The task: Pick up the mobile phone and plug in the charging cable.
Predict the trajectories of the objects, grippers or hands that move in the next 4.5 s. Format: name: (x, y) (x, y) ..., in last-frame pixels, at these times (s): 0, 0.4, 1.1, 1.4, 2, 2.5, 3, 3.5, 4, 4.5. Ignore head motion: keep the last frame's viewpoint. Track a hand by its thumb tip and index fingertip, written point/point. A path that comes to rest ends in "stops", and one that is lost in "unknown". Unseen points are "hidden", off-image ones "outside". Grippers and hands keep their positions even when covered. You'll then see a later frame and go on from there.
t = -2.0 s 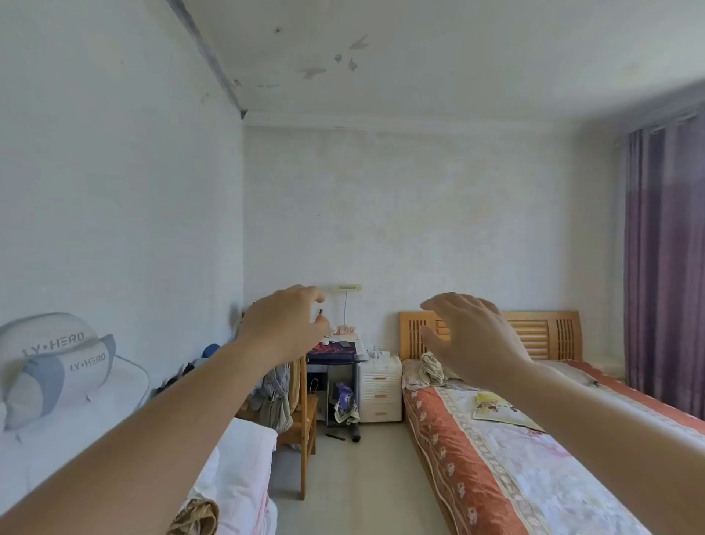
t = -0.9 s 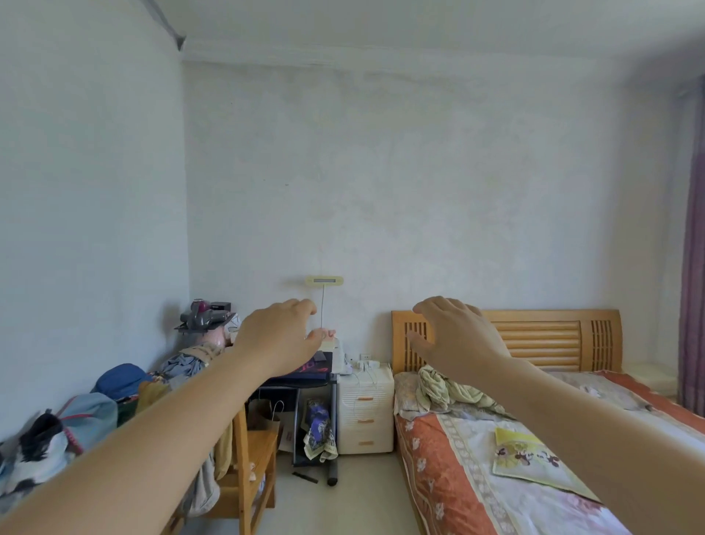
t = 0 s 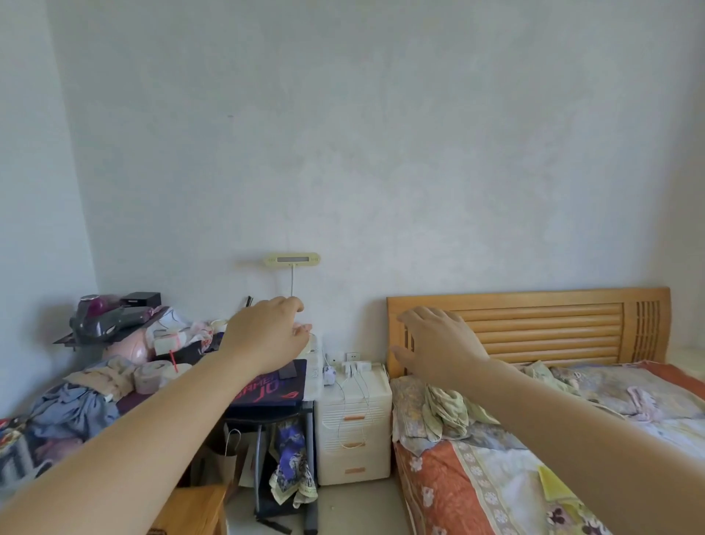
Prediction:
mobile phone with grey-purple back: hidden (285, 373) (285, 373) (285, 373) (285, 373) (285, 373) (284, 371) (324, 350) (353, 365) (358, 377)
left hand: (307, 316)/(303, 294) (327, 294)/(324, 284) (327, 288)/(324, 283) (322, 295)/(321, 293) (322, 337)/(321, 335) (300, 362)/(286, 356) (297, 366)/(282, 367) (325, 340)/(326, 339) (349, 352)/(357, 353) (353, 363)/(359, 366)
right hand: (392, 337)/(396, 310) (379, 305)/(383, 290) (356, 287)/(358, 278) (349, 298)/(353, 291) (346, 334)/(349, 330) (335, 351)/(337, 347) (334, 352)/(335, 348) (351, 352)/(353, 348) (378, 361)/(380, 359) (379, 366)/(382, 361)

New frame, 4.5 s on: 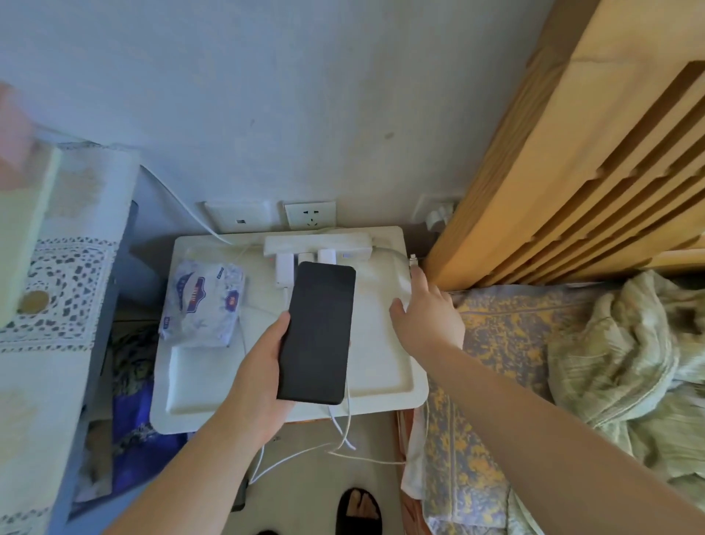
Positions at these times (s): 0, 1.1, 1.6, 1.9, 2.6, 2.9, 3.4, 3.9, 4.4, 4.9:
mobile phone with grey-purple back: (317, 332) (305, 304) (322, 262) (336, 274) (346, 314) (347, 321) (358, 316) (386, 345) (385, 359) (386, 334)
white phone charging cable with thick wrapped end: (342, 454) (365, 450) outside outside outside outside outside outside outside (399, 528)
left hand: (292, 315)/(322, 315) (274, 295)/(304, 291) (259, 259)/(308, 258) (272, 276)/(319, 271) (291, 331)/(337, 325) (298, 330)/(341, 328) (321, 317)/(356, 318) (355, 337)/(391, 335) (363, 352)/(385, 356) (369, 317)/(373, 323)
right hand: (401, 295)/(416, 261) (418, 297)/(417, 292) (318, 478)/(311, 474) (332, 480)/(320, 486) (344, 487)/(332, 486) (349, 470)/(343, 467) (359, 444)/(352, 446) (363, 439)/(414, 384) (369, 418)/(414, 376) (371, 374)/(417, 343)

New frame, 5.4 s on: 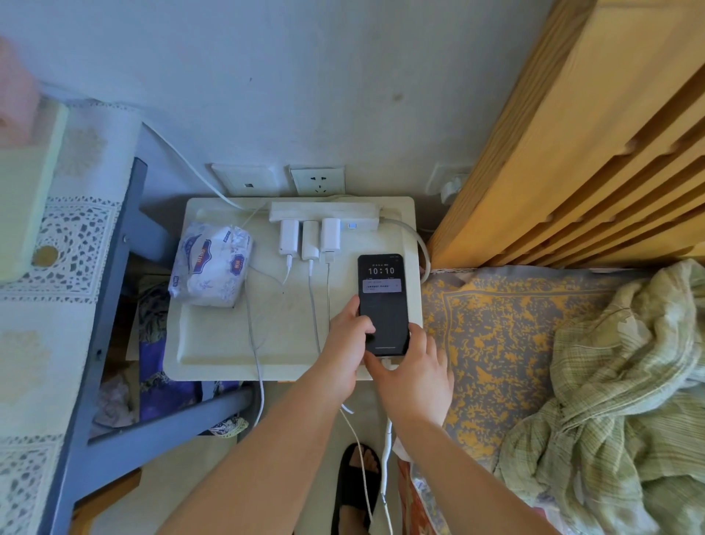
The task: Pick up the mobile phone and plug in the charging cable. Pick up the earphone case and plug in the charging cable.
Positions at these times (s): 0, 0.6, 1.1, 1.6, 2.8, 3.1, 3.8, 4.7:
white phone charging cable with thick wrapped end: (384, 480) (389, 483) outside stops
white earphone charging cable: (315, 325) (315, 325) (315, 325) (311, 354) outside (316, 516) outside (274, 464)
left hand: (372, 334)/(386, 304) (379, 351)/(383, 316) (272, 354)/(285, 326) (268, 396)/(278, 375) (257, 318)/(290, 336) (219, 382)/(206, 373) (263, 421)/(278, 427) (282, 495)/(289, 474)
right hand: (366, 349)/(410, 324) (373, 355)/(410, 325) (316, 355)/(310, 323) (316, 367)/(319, 344) (327, 424)/(300, 448) (389, 389)/(361, 401) (396, 395)/(382, 384) (288, 336)/(273, 326)

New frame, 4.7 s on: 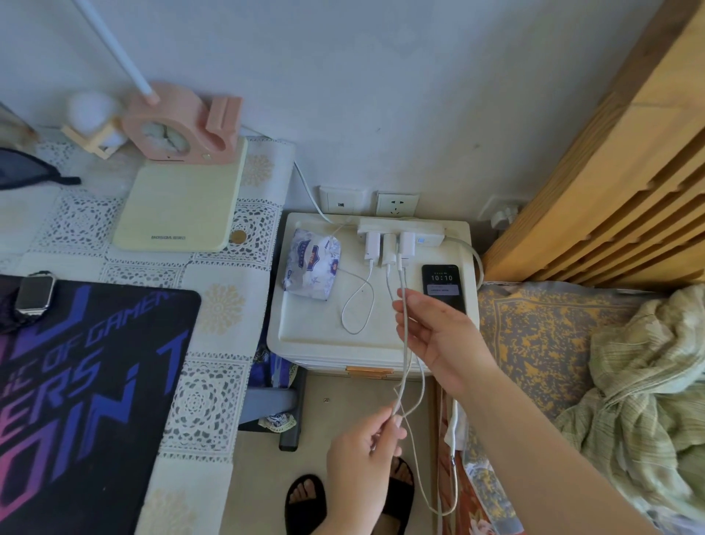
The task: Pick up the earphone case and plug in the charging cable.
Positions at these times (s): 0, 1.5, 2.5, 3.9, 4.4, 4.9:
round white earphone case: hidden outside (325, 250) (401, 280) (418, 286) (434, 286)
white earphone charging cable: (403, 386) (197, 455) (346, 472) (421, 464) (436, 467) (448, 482)
left hand: (398, 420)/(406, 402) outside (335, 237)/(332, 221) (421, 285)/(418, 254) (428, 283)/(429, 259) (431, 266)/(446, 260)
right hand: (410, 299)/(397, 293) (133, 343)/(120, 334) (331, 337)/(328, 310) (406, 317)/(398, 323) (423, 322)/(415, 330) (435, 324)/(434, 329)

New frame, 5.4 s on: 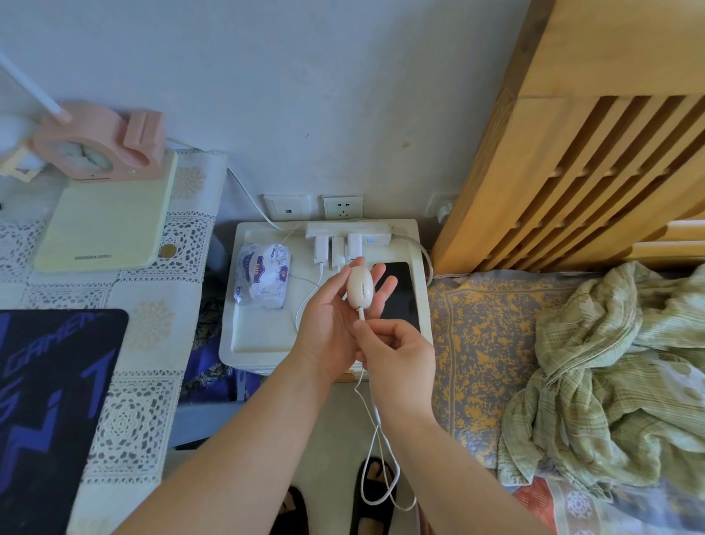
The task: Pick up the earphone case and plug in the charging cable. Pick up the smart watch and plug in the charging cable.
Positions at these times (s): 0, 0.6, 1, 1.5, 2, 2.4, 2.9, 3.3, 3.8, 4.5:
round white earphone case: (360, 287) (367, 285) (374, 290) (368, 286) stops
white earphone charging cable: (394, 480) (390, 467) (392, 439) (371, 436) (360, 424) stops
thin white watch charging cable: (298, 320) (298, 320) (298, 320) (298, 320) (298, 320) (307, 304) (319, 299) (315, 330) (299, 344) (258, 385)
white and purple tissue pack: (262, 275) (262, 275) (262, 275) (262, 275) (262, 275) (262, 275) (267, 283) (270, 295) stops
left hand: (355, 266)/(372, 260) (369, 260)/(379, 259) (355, 276)/(356, 270) (319, 285)/(322, 280) (306, 297)/(309, 298) (313, 325)/(325, 322) (305, 289)/(313, 296) (322, 313)/(328, 312) (305, 350)/(312, 347) (230, 317)/(238, 303)
right hand: (358, 320)/(358, 326) (371, 314)/(365, 320) (384, 313)/(382, 312) (372, 306)/(369, 306) (369, 297)/(369, 295) (316, 301)/(324, 288) (330, 318)/(326, 303) (332, 298)/(314, 304) (312, 270)/(304, 255) (276, 257)/(277, 245)

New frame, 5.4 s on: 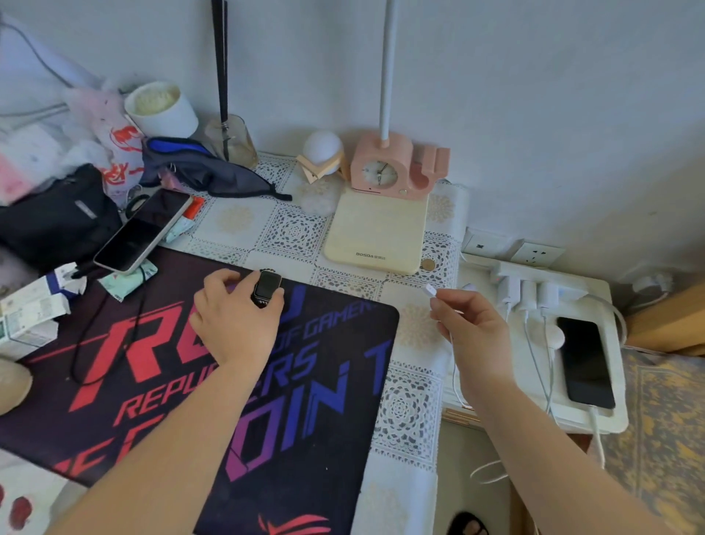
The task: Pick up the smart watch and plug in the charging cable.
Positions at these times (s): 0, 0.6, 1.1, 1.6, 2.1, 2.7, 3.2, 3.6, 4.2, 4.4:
smart watch with black strap: (267, 287) (429, 264) (611, 240) outside outside (633, 273) (524, 350) (488, 351) stops
thin white watch charging cable: (456, 386) (497, 299) (660, 369) outside outside (680, 389) (567, 374) (528, 398) (512, 402) (514, 403)
left hand: (276, 289)/(254, 272) (438, 261)/(433, 251) (652, 217)/(623, 223) outside outside (667, 257)/(648, 262) (531, 340)/(528, 340) (491, 341)/(490, 339) (491, 334)/(487, 335) (496, 336)/(491, 337)
right hand: (434, 303)/(437, 295) (500, 308)/(499, 298) (698, 263)/(701, 253) outside outside (682, 301)/(676, 293) (566, 371)/(562, 368) (535, 409)/(521, 403) (506, 411)/(496, 405) (519, 416)/(513, 397)

